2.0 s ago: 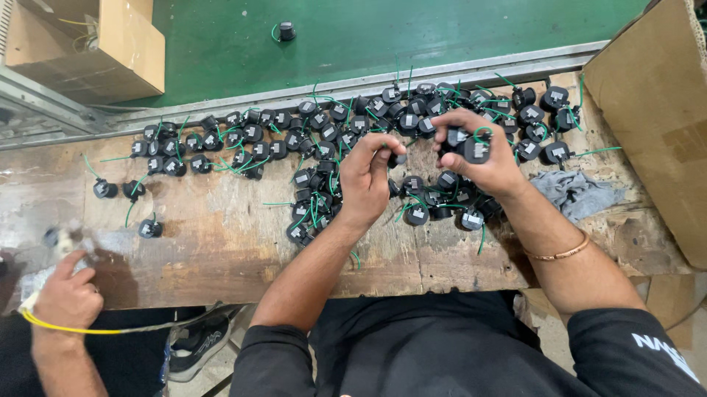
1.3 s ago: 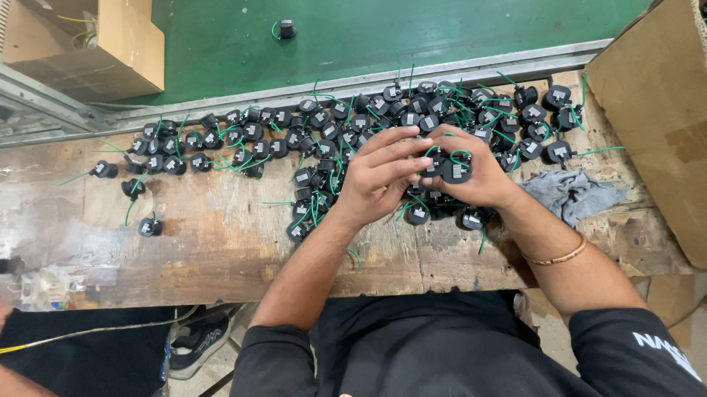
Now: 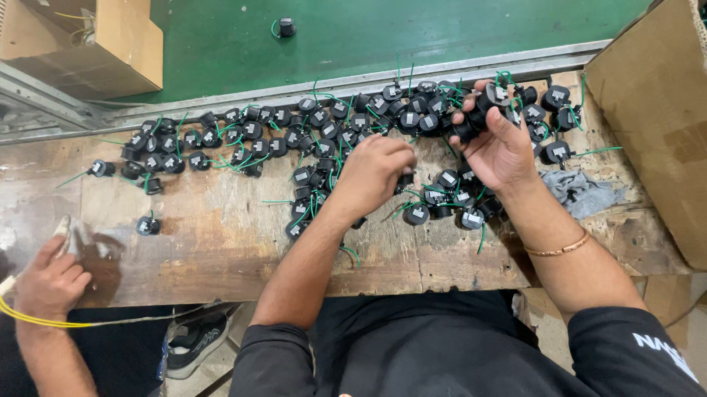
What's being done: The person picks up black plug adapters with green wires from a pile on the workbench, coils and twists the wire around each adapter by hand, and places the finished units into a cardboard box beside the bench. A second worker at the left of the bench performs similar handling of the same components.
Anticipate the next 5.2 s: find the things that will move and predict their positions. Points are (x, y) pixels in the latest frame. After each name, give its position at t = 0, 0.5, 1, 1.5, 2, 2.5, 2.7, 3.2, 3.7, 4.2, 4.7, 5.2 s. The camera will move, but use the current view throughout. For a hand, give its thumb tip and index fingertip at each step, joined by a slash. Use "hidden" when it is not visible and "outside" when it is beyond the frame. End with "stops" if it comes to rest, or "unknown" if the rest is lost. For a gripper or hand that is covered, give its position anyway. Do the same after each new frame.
bunch of black adapters with green wires: (482, 117) (461, 152) (458, 155) (464, 152) (462, 162) (462, 161) (487, 140) hidden hidden hidden hidden hidden
black adapter with green wire: (495, 96) (435, 138) (435, 140) (447, 131) (437, 151) (436, 154) (466, 130) hidden hidden hidden hidden hidden
black adapter with green wire: (404, 180) (412, 167) (419, 165) (423, 150) (419, 167) (424, 173) (443, 147) hidden hidden hidden hidden hidden
black adapter with green wire: (434, 194) (434, 194) (434, 194) (434, 194) (434, 194) (434, 194) (434, 194) (439, 183) (451, 180) (417, 172) (420, 168) (431, 154)
left hand: (402, 171)/(411, 165) (413, 162)/(413, 164) (411, 158)/(413, 152) (419, 162)/(416, 154) (416, 163)/(411, 157) (424, 167)/(417, 155) (421, 167)/(417, 153) (435, 203)/(443, 188) (443, 177)/(446, 166) (418, 162)/(416, 150) (390, 156)/(394, 150) (410, 160)/(416, 150)
right hand: (497, 111)/(481, 86) (439, 171)/(425, 130) (427, 174)/(425, 134) (429, 164)/(436, 124) (429, 179)/(429, 143) (431, 177)/(428, 143) (461, 156)/(462, 117) (633, 70)/(665, 39) (673, 43)/(687, 31) (433, 184)/(428, 133) (418, 190)/(403, 149) (420, 166)/(431, 139)

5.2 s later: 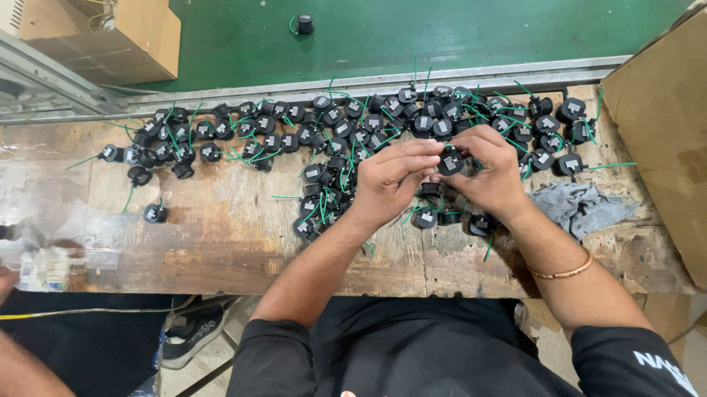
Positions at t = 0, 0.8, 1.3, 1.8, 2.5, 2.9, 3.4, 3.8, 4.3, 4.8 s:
black adapter with green wire: (450, 163) (463, 177) (470, 166) (452, 172) (461, 167) (452, 173) (457, 176) (467, 174) (470, 152) hidden
black adapter with green wire: (430, 189) (433, 192) (432, 177) (431, 177) (441, 170) (433, 169) (432, 177) (442, 171) (482, 131) (434, 182)
black adapter with green wire: hidden hidden hidden hidden hidden hidden hidden hidden (397, 159) (419, 185)
left hand: (428, 168)/(435, 159) (436, 193)/(449, 183) (424, 171)/(443, 158) (430, 170)/(444, 155) (431, 171)/(441, 155) (432, 172)/(424, 164) (425, 166)/(428, 162) (412, 149)/(414, 129) (398, 141)/(398, 137) (415, 168)/(420, 166)
right hand: (436, 174)/(450, 148) (439, 195)/(458, 159) (443, 168)/(469, 149) (437, 182)/(432, 147) (436, 185)/(439, 152) (429, 183)/(432, 156) (427, 194)/(434, 161) (433, 189)/(448, 157) (484, 144)/(505, 97) (426, 207)/(410, 170)

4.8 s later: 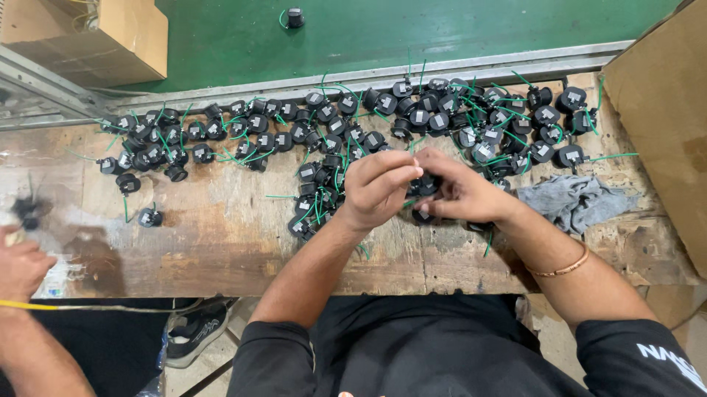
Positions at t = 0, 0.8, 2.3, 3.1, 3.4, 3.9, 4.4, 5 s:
black adapter with green wire: (431, 182) hidden (461, 165) (447, 180) (465, 174) (509, 130) (505, 130) (457, 161)
black adapter with green wire: (415, 186) (423, 184) (423, 164) (427, 169) (440, 165) (497, 119) (492, 120) (437, 154)
left hand: (410, 169)/(416, 169) (430, 175)/(431, 155) (411, 155)/(409, 140) (430, 164)/(412, 157) (412, 151)/(403, 141) (395, 166)/(382, 147) (399, 163)/(382, 156) (410, 158)/(417, 161)
right hand: (424, 208)/(406, 170) (416, 204)/(414, 169) (429, 181)/(423, 143) (421, 189)/(426, 154) (431, 182)/(439, 150) (507, 129)/(492, 104) (503, 130)/(486, 105) (439, 172)/(426, 139)

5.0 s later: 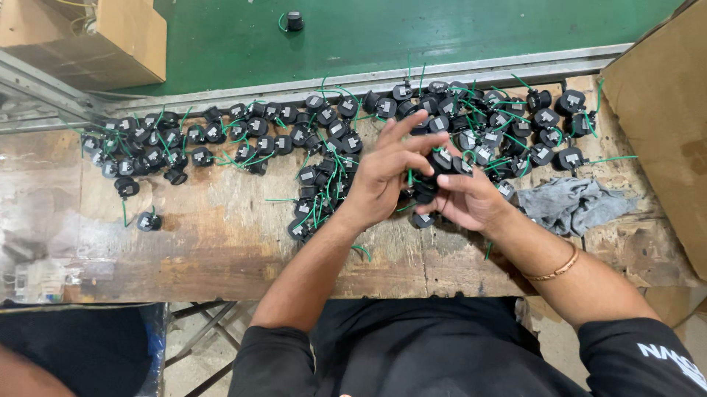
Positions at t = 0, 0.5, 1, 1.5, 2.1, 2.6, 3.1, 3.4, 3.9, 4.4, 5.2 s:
black adapter with green wire: (461, 168) (472, 167) (479, 176) (473, 197) (478, 179) hidden hidden hidden hidden hidden hidden
black adapter with green wire: (441, 160) (450, 155) (463, 158) (457, 179) (462, 163) hidden hidden hidden hidden hidden hidden
black adapter with green wire: (423, 191) (428, 195) (438, 165) (432, 174) (436, 176) hidden hidden hidden hidden hidden hidden
black adapter with green wire: (422, 217) (422, 217) (422, 217) (422, 217) (422, 217) (422, 217) (438, 211) (426, 173) (413, 179) (458, 188) (462, 178)
left hand: (414, 165)/(422, 168) (422, 171)/(413, 159) (429, 170)/(430, 158) (426, 161)/(414, 162) (430, 167)/(421, 151) (448, 187)/(446, 164) (433, 227)/(445, 201) (418, 174)/(425, 168) (426, 171)/(429, 160) (441, 195)/(454, 182) (439, 181)/(451, 172)
right hand: (442, 179)/(430, 145) (447, 179)/(443, 145) (441, 179)/(456, 145) (438, 188)/(448, 165) (444, 187)/(455, 148) unknown

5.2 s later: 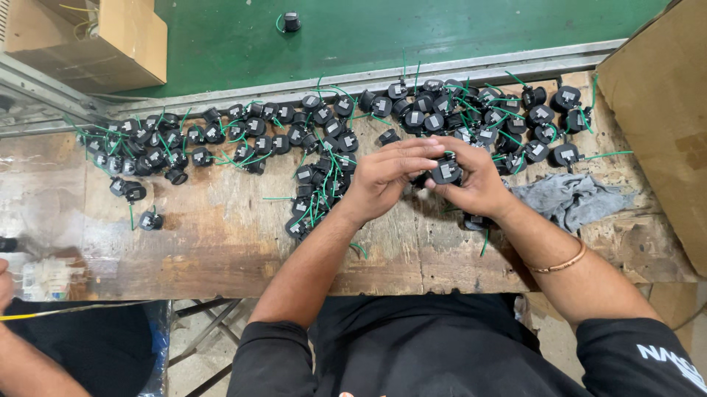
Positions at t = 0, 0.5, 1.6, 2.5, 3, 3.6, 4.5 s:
black adapter with green wire: (446, 171) (433, 182) (440, 172) (433, 176) (427, 185) (488, 130) hidden
black adapter with green wire: hidden hidden hidden hidden hidden (418, 194) (428, 180)
left hand: (423, 173)/(433, 164) (431, 178)/(414, 168) (436, 184)/(433, 154) (426, 190)/(438, 176) (430, 180)/(415, 173) (400, 204)/(425, 196) (419, 166)/(408, 147)
right hand: (428, 185)/(429, 148) (425, 187)/(419, 161) (422, 181)/(425, 150) (422, 187)/(433, 167) (413, 194)/(427, 169) (457, 138)/(488, 94) (416, 203)/(416, 171)

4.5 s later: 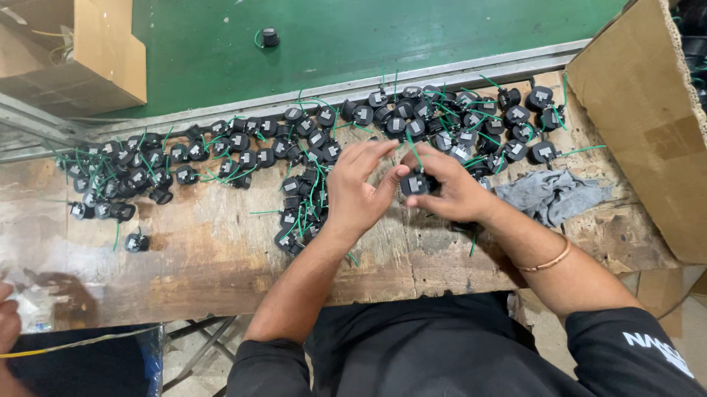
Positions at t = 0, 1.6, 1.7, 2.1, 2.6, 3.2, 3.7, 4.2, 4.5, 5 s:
left hand: (406, 171)/(393, 153) (427, 200)/(427, 184) (433, 207)/(437, 191) (439, 223)/(446, 214) (437, 274)/(428, 243) (450, 272)/(442, 240) (419, 295)/(409, 265) (388, 316)/(368, 286) (374, 317)/(352, 287) (344, 294)/(332, 283)

